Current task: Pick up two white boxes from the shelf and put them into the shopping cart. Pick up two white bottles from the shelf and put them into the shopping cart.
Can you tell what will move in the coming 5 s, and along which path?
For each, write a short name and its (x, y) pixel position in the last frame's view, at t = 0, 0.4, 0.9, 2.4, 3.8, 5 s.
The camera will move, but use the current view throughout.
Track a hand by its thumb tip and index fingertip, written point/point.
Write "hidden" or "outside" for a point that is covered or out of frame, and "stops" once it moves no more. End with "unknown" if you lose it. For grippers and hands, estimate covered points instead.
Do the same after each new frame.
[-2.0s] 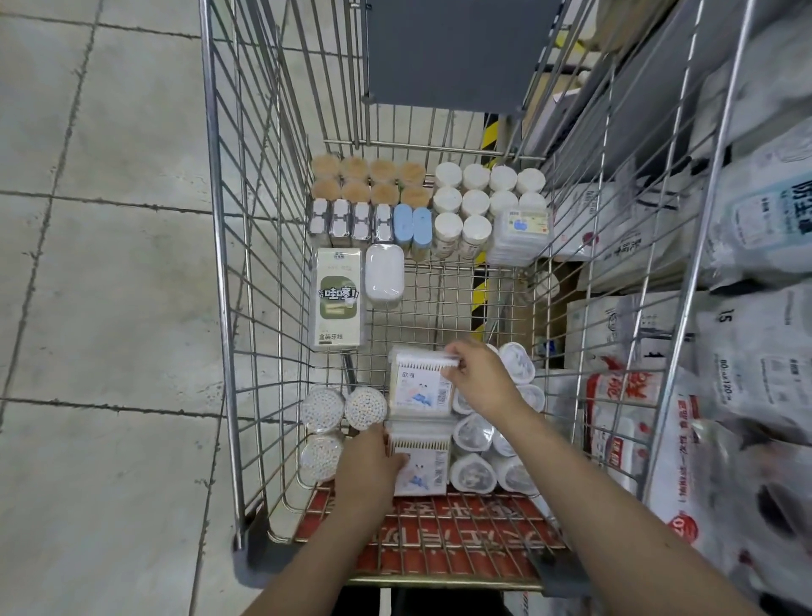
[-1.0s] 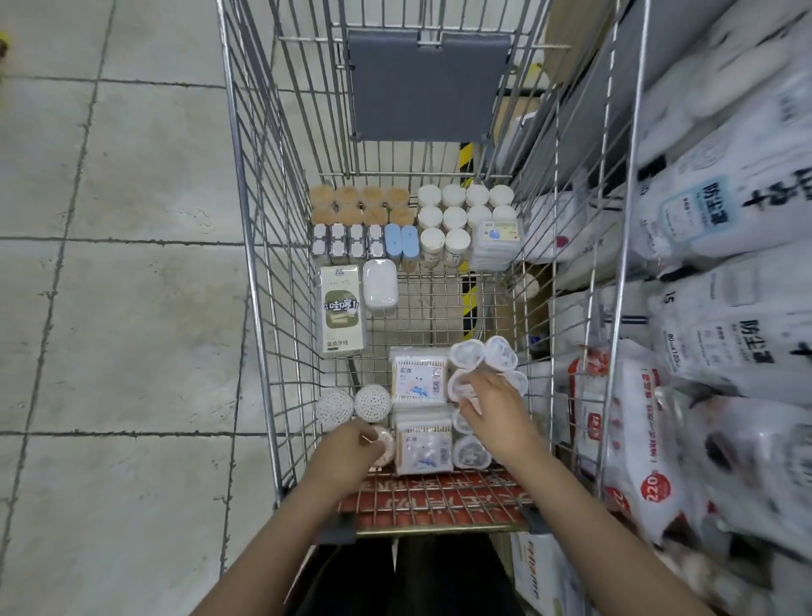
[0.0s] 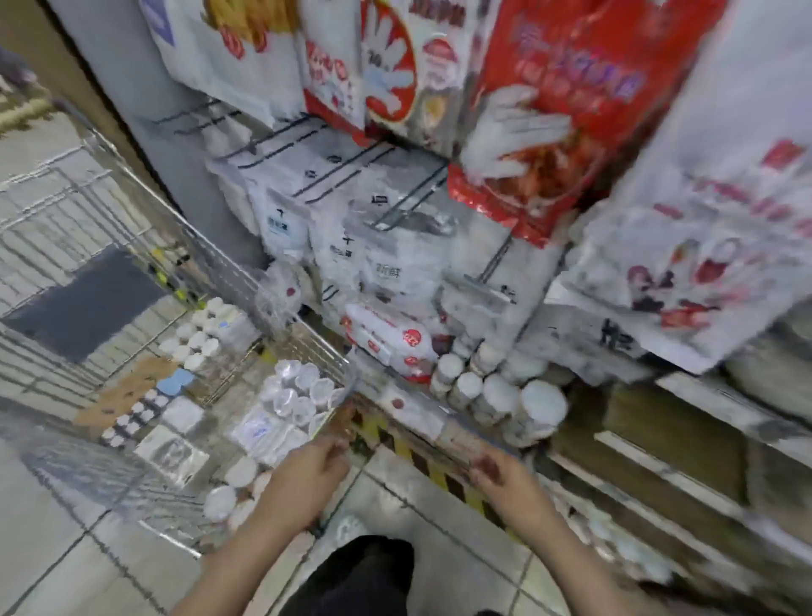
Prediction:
left hand: (347, 454)/(351, 443) outside outside unknown
right hand: (469, 470)/(464, 470) outside outside unknown

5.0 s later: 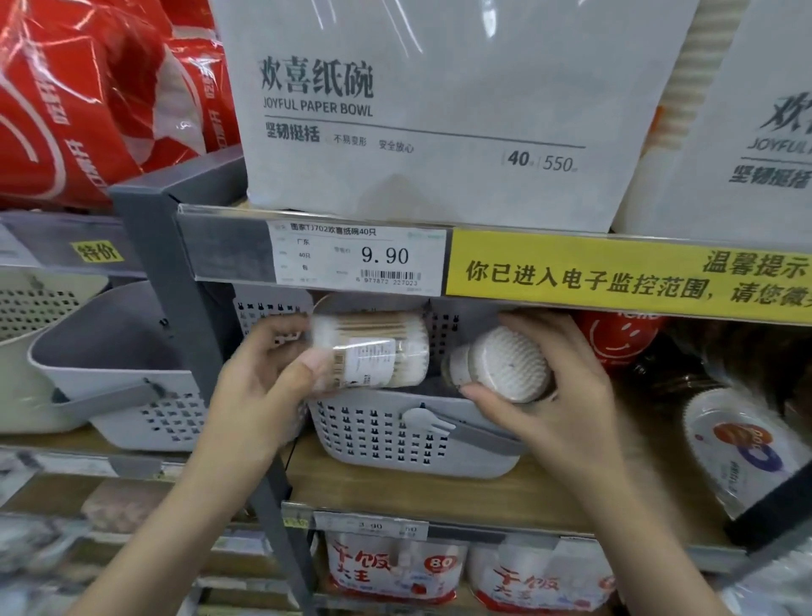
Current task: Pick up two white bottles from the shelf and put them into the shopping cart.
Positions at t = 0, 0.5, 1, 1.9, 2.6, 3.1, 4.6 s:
round clear cotton swab jar: (369, 351) outside hidden hidden outside outside outside
round clear cotton swab jar: (500, 365) (205, 493) hidden outside outside outside outside
right hand: (466, 383)/(498, 314) (192, 519)/(224, 410) unknown

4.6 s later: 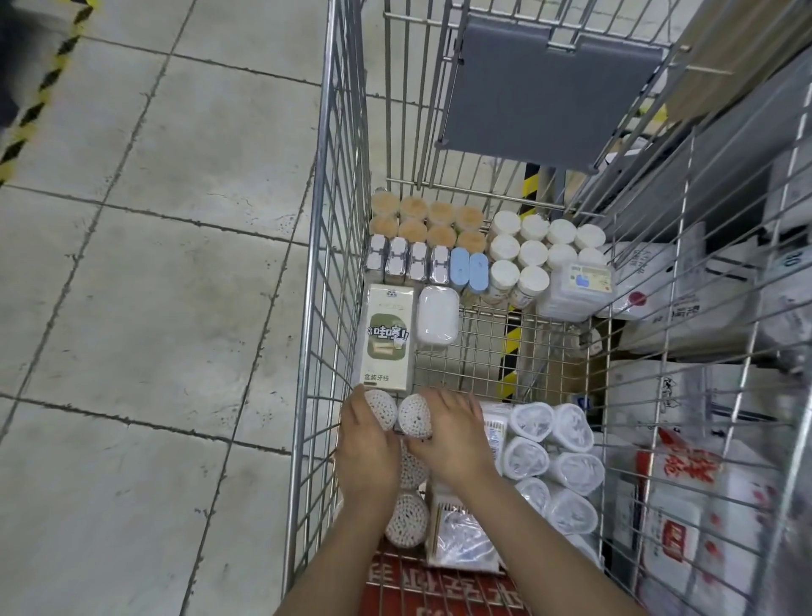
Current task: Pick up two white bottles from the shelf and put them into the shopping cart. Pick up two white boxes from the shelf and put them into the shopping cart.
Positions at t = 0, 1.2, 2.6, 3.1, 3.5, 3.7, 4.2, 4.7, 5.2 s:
round clear cotton swab jar: (378, 409) (372, 425) hidden hidden hidden hidden hidden hidden hidden
left hand: (387, 430)/(361, 388) (407, 479)/(411, 450) unknown
right hand: (403, 430)/(417, 376) (482, 508)/(475, 471) unknown

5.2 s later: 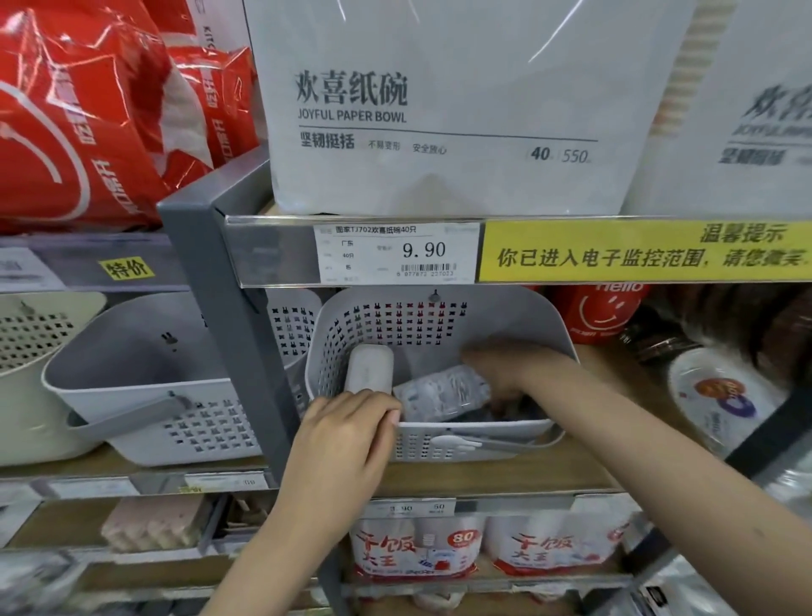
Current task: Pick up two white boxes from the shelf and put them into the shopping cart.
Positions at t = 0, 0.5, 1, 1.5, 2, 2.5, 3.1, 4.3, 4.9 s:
white rounded cotton swab box: (369, 371) (375, 394) (387, 382) (397, 370) (390, 314) (312, 422) outside hidden outside
long floss pick pack with green label: (444, 392) (443, 393) (459, 361) (484, 333) (509, 330) (541, 425) outside outside outside
left hand: (391, 411)/(401, 423) (394, 351)/(390, 346) (396, 383)/(382, 339) (413, 395)/(387, 339) (427, 329)/(394, 304) (338, 476)/(231, 340) outside unknown
right hand: (475, 382)/(477, 386) (486, 397)/(480, 391) (486, 377)/(488, 314) (528, 363)/(542, 293) (559, 353)/(579, 293) (572, 452)/(639, 389) outside outside outside

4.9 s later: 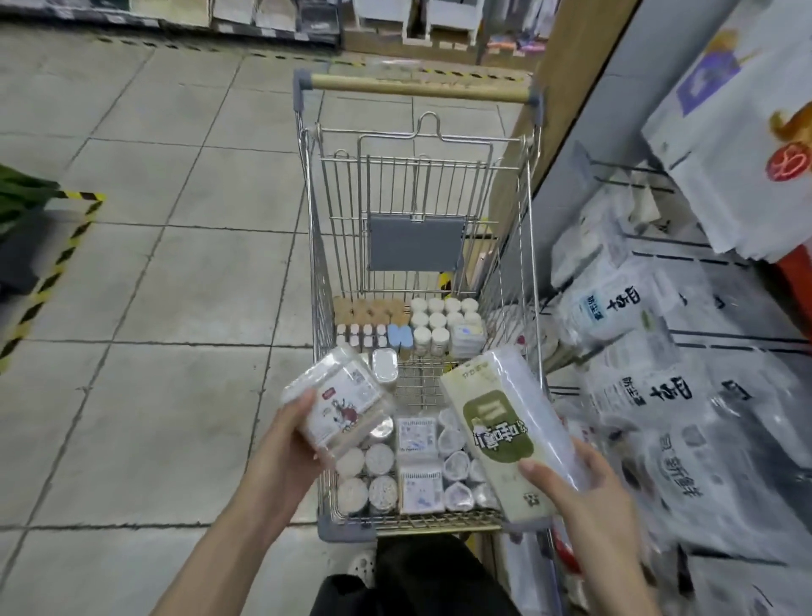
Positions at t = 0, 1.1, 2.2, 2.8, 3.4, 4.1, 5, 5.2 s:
white rounded cotton swab box: (337, 403) (398, 388) hidden (397, 384) (393, 393) stops
long floss pick pack with green label: (515, 434) (462, 363) (404, 356) (361, 366) (355, 372) stops
left hand: (323, 395)/(336, 384) (393, 406)/(384, 378) (402, 373)/(375, 346) (355, 370)/(347, 393) (347, 392)/(329, 380) (370, 386)/(354, 356) (388, 443)/(388, 436) (377, 436)/(374, 427)
right hand: (525, 465)/(558, 435) (465, 384)/(482, 366) (419, 368)/(406, 332) (400, 386)/(404, 375) (400, 395)/(401, 383) (406, 393)/(403, 380) (474, 447)/(475, 450) (462, 434)/(460, 433)

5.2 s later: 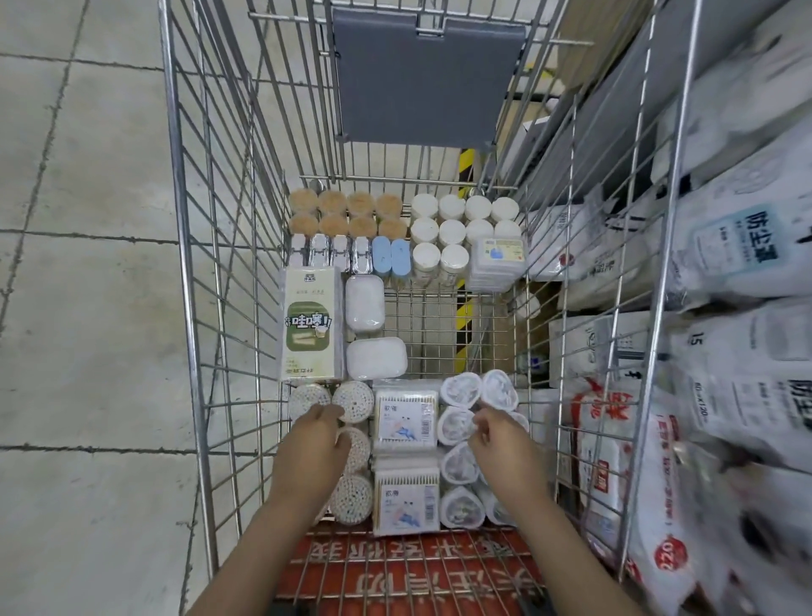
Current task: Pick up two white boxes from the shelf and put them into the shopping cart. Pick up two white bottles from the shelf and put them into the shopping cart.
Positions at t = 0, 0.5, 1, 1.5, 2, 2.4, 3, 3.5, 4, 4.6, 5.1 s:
white rounded cotton swab box: (364, 302) (364, 302) (365, 289) (381, 301) (395, 330) (204, 543) hidden hidden hidden hidden hidden
white rounded cotton swab box: (376, 357) (370, 358) (414, 344) (487, 332) (515, 337) outside hidden hidden hidden hidden hidden
left hand: (343, 427)/(341, 407) (347, 404)/(342, 382) (378, 302)/(361, 292) (400, 326)/(371, 289) (397, 349)/(358, 303) outside/(141, 478) unknown
right hand: (476, 427)/(473, 422) (374, 383)/(387, 332) (416, 368)/(424, 321) (476, 350)/(502, 329) (513, 342)/(533, 340) outside unknown

